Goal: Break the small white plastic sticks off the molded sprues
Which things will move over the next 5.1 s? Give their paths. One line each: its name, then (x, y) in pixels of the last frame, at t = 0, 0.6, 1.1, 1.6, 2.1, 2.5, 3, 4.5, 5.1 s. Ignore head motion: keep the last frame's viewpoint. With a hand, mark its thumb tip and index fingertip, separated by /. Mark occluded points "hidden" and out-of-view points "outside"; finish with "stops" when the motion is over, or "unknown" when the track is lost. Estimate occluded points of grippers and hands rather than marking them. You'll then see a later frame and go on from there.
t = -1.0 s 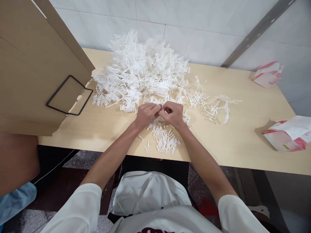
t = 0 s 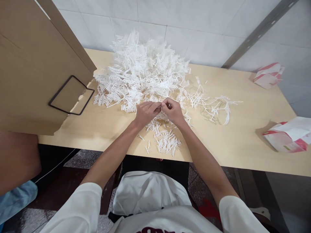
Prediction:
small white plastic sprue with sticks: (161, 104) (154, 98) (156, 97) (160, 101) stops
left hand: (160, 106)/(160, 106) (155, 98)/(155, 98) (155, 97)/(158, 96) (161, 102)/(162, 100) (159, 103)/(159, 102) (159, 103)/(160, 100) (159, 102)/(159, 100) (162, 105)/(162, 104) (159, 102)/(159, 101)
right hand: (162, 104)/(164, 108) (172, 100)/(170, 103) (164, 98)/(168, 91) (163, 101)/(161, 99) (163, 103)/(160, 102) (163, 103)/(161, 101) (159, 106)/(158, 98) (165, 102)/(163, 102) (165, 100)/(164, 99)

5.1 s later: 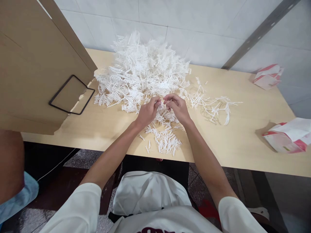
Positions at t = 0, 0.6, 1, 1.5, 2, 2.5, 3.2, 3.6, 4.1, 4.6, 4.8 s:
left hand: (160, 102)/(160, 101) (155, 109)/(161, 107) (158, 106)/(161, 107) (160, 102)/(159, 104) (159, 107)/(161, 108) (159, 98)/(157, 99) (163, 101)/(162, 99) (159, 101)/(159, 104) (159, 103)/(159, 107) (160, 100)/(158, 102) (159, 101)/(159, 104)
right hand: (165, 100)/(164, 99) (163, 110)/(162, 110) (165, 108)/(162, 110) (159, 106)/(160, 105) (162, 108)/(162, 110) (167, 104)/(167, 110) (161, 104)/(159, 104) (160, 105)/(159, 103) (167, 107)/(163, 111) (157, 104)/(157, 104) (159, 105)/(158, 106)

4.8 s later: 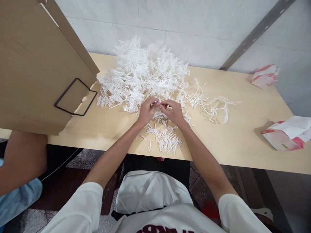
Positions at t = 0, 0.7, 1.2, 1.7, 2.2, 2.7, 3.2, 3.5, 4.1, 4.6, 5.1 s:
left hand: (160, 102)/(160, 104) (160, 105)/(160, 107) (159, 100)/(158, 101) (164, 103)/(162, 102) (163, 104)/(161, 107) (158, 97)/(158, 98) (162, 103)/(157, 94) (164, 105)/(162, 102) (163, 102)/(160, 102) (160, 99)/(158, 99) (160, 99)/(161, 100)
right hand: (159, 106)/(158, 106) (162, 109)/(159, 109) (163, 103)/(162, 102) (162, 105)/(160, 104) (163, 108)/(162, 108) (183, 93)/(179, 102) (161, 104)/(162, 98) (168, 99)/(165, 97) (163, 103)/(167, 89) (170, 99)/(172, 94) (161, 103)/(161, 104)

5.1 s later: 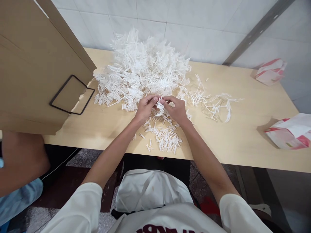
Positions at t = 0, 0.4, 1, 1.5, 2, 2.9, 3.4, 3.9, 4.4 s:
left hand: (159, 97)/(160, 98) (162, 100)/(163, 98) (162, 102)/(162, 102) (161, 103)/(162, 103) (158, 99)/(158, 100) (157, 99)/(158, 102) (161, 101)/(158, 103) stops
right hand: (161, 101)/(160, 101) (160, 102)/(161, 101) (160, 102)/(159, 99) (162, 101)/(160, 103) (175, 89)/(171, 96) (158, 103)/(158, 102) (160, 103)/(160, 106) (158, 104)/(161, 108) (160, 103)/(164, 109)

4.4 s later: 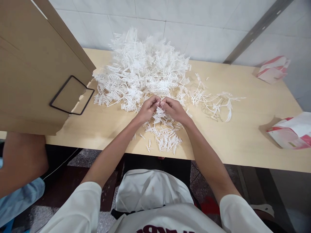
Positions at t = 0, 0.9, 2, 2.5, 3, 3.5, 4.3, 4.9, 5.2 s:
left hand: (162, 102)/(158, 104) (160, 105)/(158, 102) (160, 102)/(161, 102) (158, 102)/(161, 104) (159, 105)/(160, 106) (161, 102)/(161, 102) (156, 96)/(156, 100) (154, 98)/(155, 96) (161, 101)/(161, 100)
right hand: (160, 103)/(163, 109) (162, 104)/(162, 105) (163, 100)/(164, 100) (160, 104)/(161, 104) (169, 100)/(168, 104) (166, 98)/(166, 103) (167, 99)/(171, 105) (159, 106)/(159, 96) (162, 101)/(161, 100)

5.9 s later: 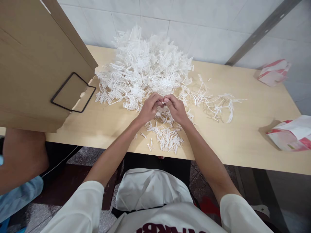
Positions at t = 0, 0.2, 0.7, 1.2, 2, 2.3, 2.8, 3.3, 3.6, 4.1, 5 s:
small white plastic sprue with sticks: (163, 102) (164, 100) (161, 101) (162, 102) (159, 99) (159, 98) (160, 100) (158, 100) (156, 97) (162, 99) (162, 100)
left hand: (164, 100)/(162, 104) (165, 100)/(163, 102) (164, 100)/(161, 101) (165, 101)/(160, 104) (158, 94)/(156, 95) (162, 98)/(159, 95) (164, 98)/(160, 101) (161, 95)/(158, 100) (160, 94)/(157, 96) (164, 99)/(162, 97) (165, 101)/(162, 104)
right hand: (165, 100)/(163, 103) (168, 95)/(168, 97) (160, 103)/(163, 101) (162, 102)/(164, 106) (170, 98)/(169, 102) (165, 101)/(164, 98) (162, 102)/(160, 101) (169, 100)/(166, 106) (167, 102)/(168, 102) (164, 101)/(162, 100) (165, 100)/(163, 102)

